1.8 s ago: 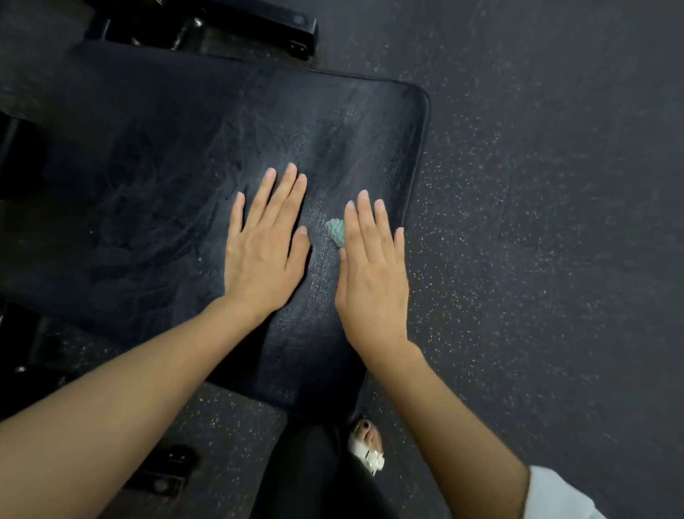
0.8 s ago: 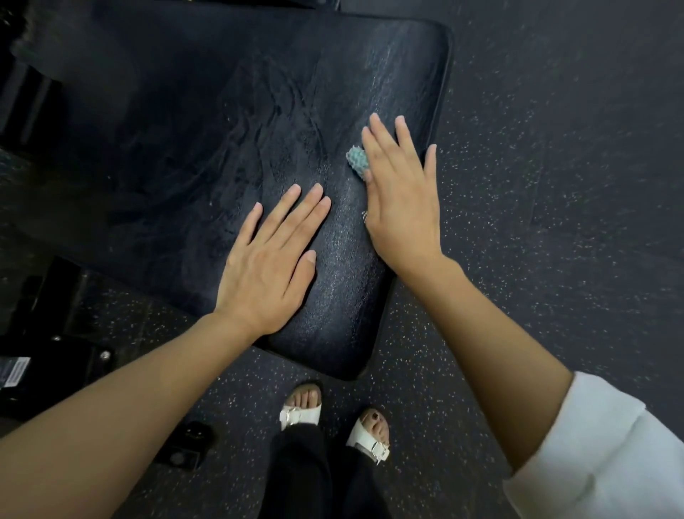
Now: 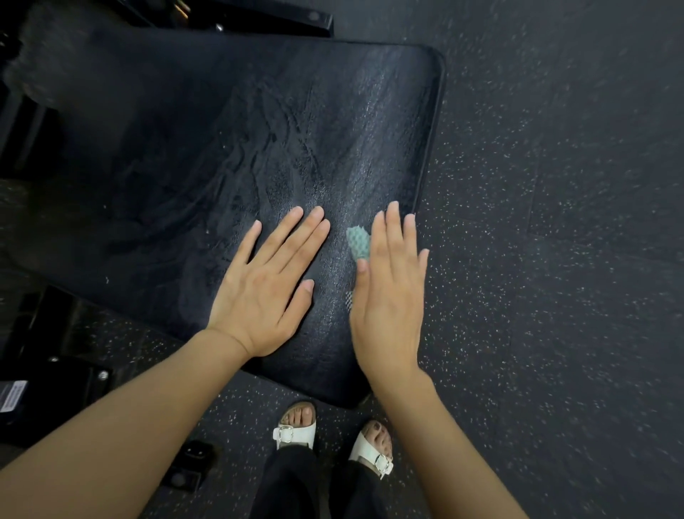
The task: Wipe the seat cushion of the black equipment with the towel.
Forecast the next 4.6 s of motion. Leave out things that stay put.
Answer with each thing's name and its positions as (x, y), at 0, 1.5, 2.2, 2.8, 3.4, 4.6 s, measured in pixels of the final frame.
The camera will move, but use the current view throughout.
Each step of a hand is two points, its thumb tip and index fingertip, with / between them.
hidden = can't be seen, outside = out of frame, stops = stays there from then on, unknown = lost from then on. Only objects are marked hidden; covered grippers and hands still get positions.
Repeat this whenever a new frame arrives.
teal mesh cleaning towel: (360, 243) (370, 252) (374, 317) (381, 316) (392, 253) (407, 184)
left hand: (307, 276)/(319, 220) (307, 274)/(320, 219) (322, 280)/(335, 223) (350, 270)/(364, 209) stops
right hand: (370, 257)/(384, 215) (371, 272)/(398, 229) (375, 330)/(401, 291) (381, 327)/(409, 287) (398, 262)/(422, 225) (416, 195)/(436, 157)

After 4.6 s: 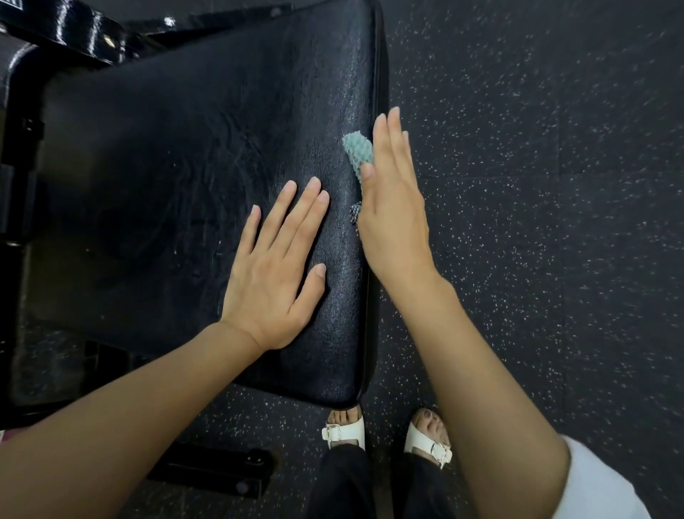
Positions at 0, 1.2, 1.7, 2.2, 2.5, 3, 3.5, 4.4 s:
teal mesh cleaning towel: (360, 152) (351, 266) (359, 140) (339, 245) (340, 191) (342, 327) (341, 360) (349, 337)
left hand: (320, 260)/(319, 192) (319, 261)/(319, 193) (320, 260)/(318, 191) (321, 260)/(318, 191) (319, 259)/(317, 190) (316, 259)/(317, 191) (329, 308)/(334, 243) (328, 310)/(337, 241)
right hand: (371, 162)/(385, 114) (360, 275)/(364, 214) (373, 152)/(383, 103) (354, 251)/(355, 197) (353, 194)/(362, 147) (349, 336)/(356, 282) (350, 366)/(365, 314) (352, 343)/(379, 292)

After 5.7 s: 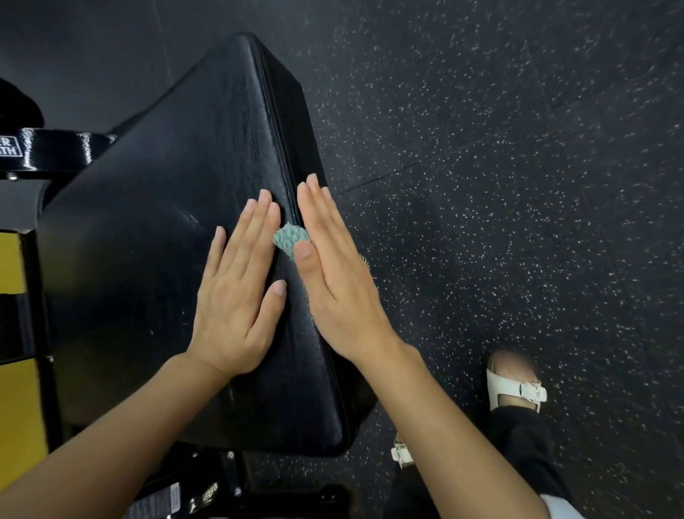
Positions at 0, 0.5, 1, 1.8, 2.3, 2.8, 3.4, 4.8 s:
teal mesh cleaning towel: (292, 239) (314, 306) (286, 198) (294, 220) (288, 186) (286, 179) (293, 214) (262, 79)
left hand: (281, 270)/(268, 203) (283, 272)/(267, 203) (287, 267)/(273, 200) (287, 264)/(273, 200) (287, 265)/(275, 200) (285, 259)/(265, 195) (249, 209)/(242, 146) (235, 169)/(235, 100)
right hand: (302, 235)/(310, 187) (313, 306)/(321, 247) (291, 203)/(300, 156) (291, 224)/(307, 174) (288, 191)/(303, 145) (285, 180)/(301, 138) (292, 212)/(294, 167) (264, 76)/(272, 43)

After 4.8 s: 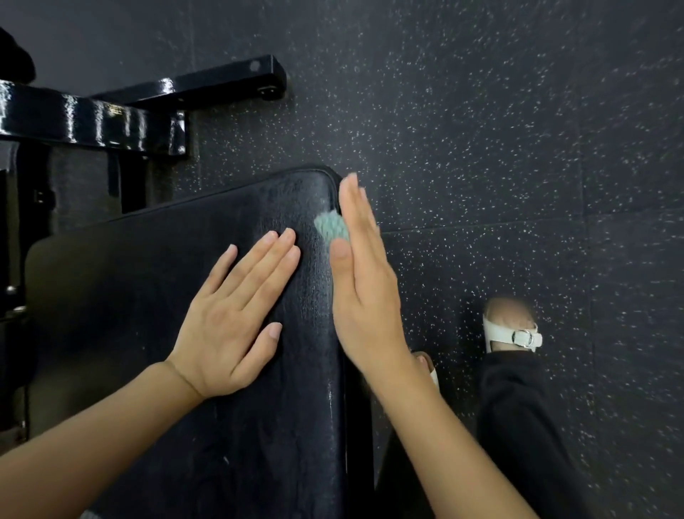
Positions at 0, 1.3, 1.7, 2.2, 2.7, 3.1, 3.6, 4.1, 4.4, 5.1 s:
teal mesh cleaning towel: (333, 227) (284, 161) (294, 173) (260, 205) (227, 225) (239, 222) (230, 197) (243, 187) (195, 213) (212, 202)
left hand: (282, 310)/(297, 239) (279, 278)/(260, 216) (256, 261)/(213, 224) (240, 263)/(196, 229) (245, 266)/(201, 237) (237, 265)/(198, 237) (214, 244)/(167, 236) (194, 219)/(151, 229) (196, 221)/(154, 233) (201, 224)/(155, 231)
right hand: (339, 232)/(352, 182) (295, 151)/(274, 132) (240, 221)/(217, 200) (267, 226)/(242, 211) (232, 225)/(207, 215) (244, 212)/(221, 219) (235, 183)/(208, 195) (253, 180)/(221, 182) (202, 202)/(183, 204) (215, 191)/(193, 195)

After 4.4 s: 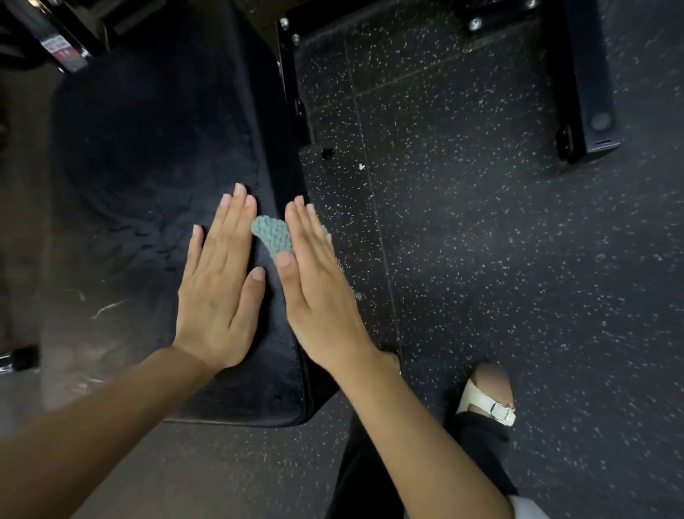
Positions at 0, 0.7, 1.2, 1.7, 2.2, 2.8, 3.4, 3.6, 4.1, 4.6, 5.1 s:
teal mesh cleaning towel: (277, 237) (282, 268) (278, 263) (260, 202) (268, 223) (247, 112) (256, 151) (248, 94) (249, 153) (243, 97) (247, 130)
left hand: (258, 257)/(246, 197) (260, 258)/(250, 194) (251, 238)/(252, 175) (239, 212)/(243, 147) (227, 160)/(231, 94) (228, 143)/(232, 80) (226, 149)/(231, 84) (226, 143)/(229, 82) (226, 153)/(232, 84) (227, 139)/(228, 69) (198, 65)/(182, 0)
right hand: (284, 250)/(295, 204) (289, 274)/(298, 226) (286, 275)/(290, 222) (270, 207)/(277, 164) (278, 233)/(279, 183) (256, 120)/(264, 87) (264, 155)/(270, 119) (256, 100)/(263, 71) (256, 161)/(261, 119) (250, 96)/(257, 63) (254, 136)/(257, 97)

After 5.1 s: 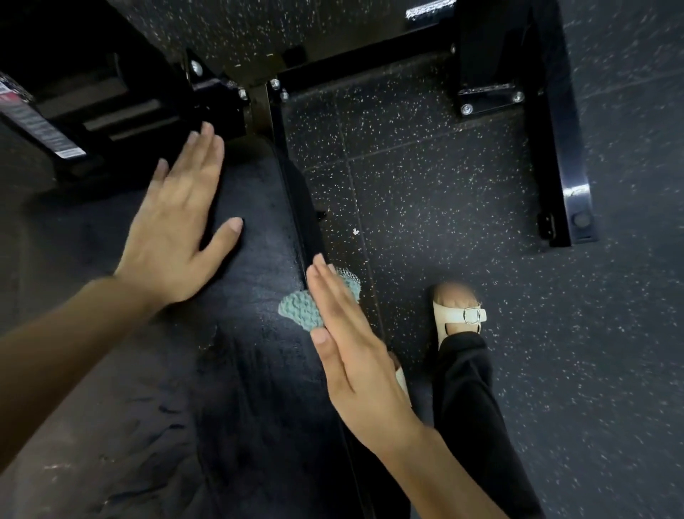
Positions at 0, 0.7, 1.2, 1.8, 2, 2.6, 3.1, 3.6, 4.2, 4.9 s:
teal mesh cleaning towel: (306, 307) (271, 158) (298, 220) (275, 151) (277, 182) (269, 257) (252, 272) (258, 263) (141, 328) (44, 316)
left hand: (237, 216)/(213, 140) (234, 209)/(217, 140) (227, 207)/(220, 146) (227, 206)/(221, 144) (227, 206)/(222, 144) (177, 244)/(180, 190) (296, 284)/(268, 216) (280, 279)/(272, 223) (157, 338)/(139, 295) (50, 331)/(48, 286)
right hand: (316, 318)/(312, 264) (283, 167)/(282, 131) (306, 228)/(302, 187) (286, 166)/(279, 130) (289, 197)/(283, 151) (244, 310)/(198, 271) (288, 242)/(261, 212) (248, 227)/(212, 208) (200, 287)/(164, 252) (87, 274)/(59, 240)

